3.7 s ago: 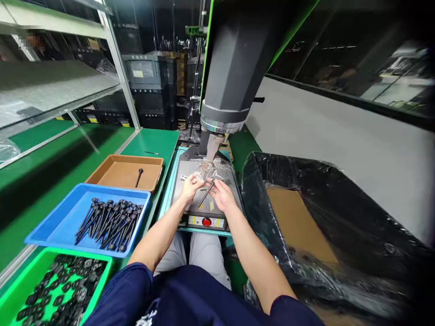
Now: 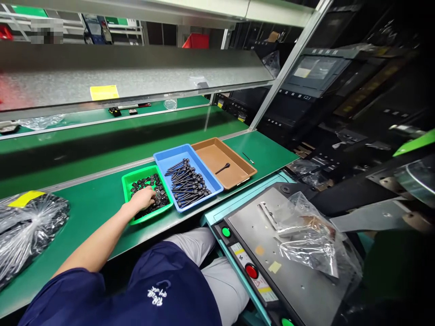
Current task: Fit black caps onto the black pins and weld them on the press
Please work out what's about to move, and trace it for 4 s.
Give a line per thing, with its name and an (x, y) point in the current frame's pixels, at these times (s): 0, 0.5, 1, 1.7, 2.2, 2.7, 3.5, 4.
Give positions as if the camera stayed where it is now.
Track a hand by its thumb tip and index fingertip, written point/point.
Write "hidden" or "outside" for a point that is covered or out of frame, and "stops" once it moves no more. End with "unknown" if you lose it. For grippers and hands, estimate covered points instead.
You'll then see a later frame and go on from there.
black pin: hidden hidden hidden (273, 277) (270, 277) (257, 287) (311, 259) (316, 258)
black cap: hidden (171, 192) (255, 229) (280, 272) (279, 272) (283, 277) (324, 253) hidden
clear plastic film: (313, 237) (313, 237) (313, 237) (313, 237) (313, 237) (313, 237) (325, 230) (348, 239)
left hand: (153, 201)/(154, 200) (171, 196)/(169, 195) (256, 236)/(257, 234) (275, 271)/(284, 272) (274, 273)/(282, 274) (279, 281)/(286, 281) (310, 223)/(310, 208) (321, 218)/(325, 200)

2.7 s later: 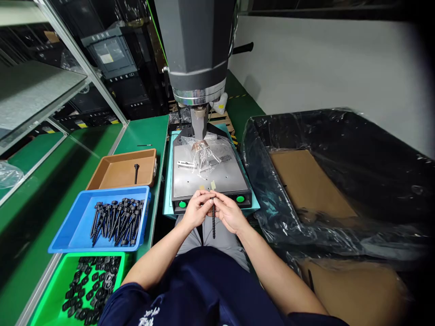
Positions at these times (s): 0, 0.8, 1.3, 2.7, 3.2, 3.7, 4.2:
black pin: (213, 218) (218, 167) (219, 164) (201, 151) stops
black cap: (213, 197) (217, 158) hidden (201, 145) stops
clear plastic film: (205, 154) (206, 149) (214, 142) (204, 144) (206, 146) (209, 146) (218, 142)
left hand: (213, 202)/(216, 196) (195, 156)/(190, 148) (197, 148)/(190, 137) (197, 146)/(191, 135) (197, 148)/(191, 135) (200, 151)/(193, 136) (200, 152)/(194, 136)
right hand: (214, 198)/(210, 192) (214, 151)/(220, 143) (213, 148)/(213, 144) (203, 144)/(200, 140) (200, 145)/(202, 145) (211, 140)/(209, 141) unknown

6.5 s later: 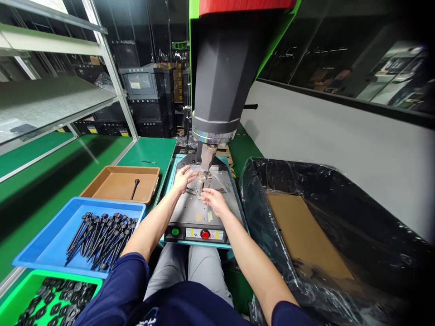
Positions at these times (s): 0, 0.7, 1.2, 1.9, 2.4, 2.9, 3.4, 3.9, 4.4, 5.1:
left hand: (194, 170)/(191, 165) (196, 178)/(196, 167) (194, 174)/(187, 166) (210, 188)/(212, 175) (211, 188)/(212, 177) (209, 190)/(211, 177) (208, 190)/(210, 176) (204, 190)/(209, 175) (205, 191)/(210, 176) (173, 227)/(166, 215)
right hand: (202, 192)/(203, 189) (227, 168)/(224, 165) (226, 171)/(221, 169) (225, 171)/(220, 169) (227, 180)/(219, 181) (231, 210)/(227, 210) (232, 219)/(228, 218) (231, 231)/(228, 230) (231, 235)/(228, 234) (237, 237)/(245, 230)

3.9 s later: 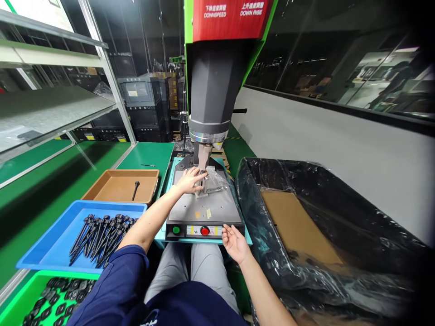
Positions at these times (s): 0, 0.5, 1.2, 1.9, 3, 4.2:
left hand: (202, 188)/(206, 174) (203, 189)/(207, 175) (174, 226)/(167, 214) (176, 229)/(168, 216) (196, 189)/(192, 180) (197, 181)/(196, 175)
right hand: (229, 226)/(226, 225) (229, 230)/(226, 229) (235, 233)/(243, 226) (236, 232)/(242, 226) (240, 223)/(242, 221) (205, 178)/(206, 175)

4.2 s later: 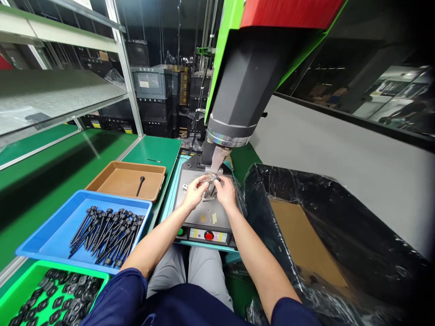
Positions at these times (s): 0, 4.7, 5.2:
left hand: (209, 183)/(207, 177) (200, 275)/(199, 259) (197, 283)/(200, 264)

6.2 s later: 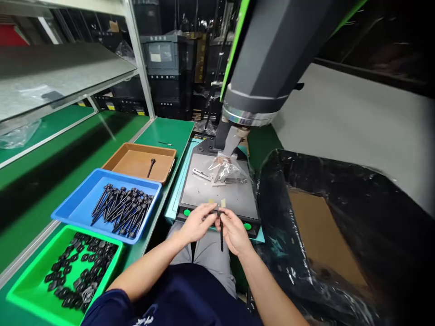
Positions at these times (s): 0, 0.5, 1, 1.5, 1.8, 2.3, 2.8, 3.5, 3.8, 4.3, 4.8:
black pin: (222, 232) (227, 190) (227, 166) (224, 166) (224, 167) (224, 166) (224, 166) (224, 166) hidden hidden hidden
black cap: (219, 212) (229, 177) (229, 160) stops
left hand: (214, 215)/(218, 205) (222, 172)/(220, 169) (221, 162)/(218, 156) (217, 157)/(214, 151) (215, 160)/(214, 154) (207, 164)/(207, 152) (208, 165)/(207, 152) (224, 168)/(226, 159) (230, 174)/(232, 159) (226, 177)/(231, 159) (225, 177)/(230, 161)
right hand: (222, 213)/(220, 209) (226, 177)/(228, 174) (226, 162)/(229, 158) (226, 159)/(224, 156) (225, 161)/(225, 156) (244, 161)/(240, 161) (242, 162)/(237, 163) (240, 163)/(235, 164) (240, 162)/(235, 163) (237, 164)/(232, 165) (240, 165)/(232, 166)

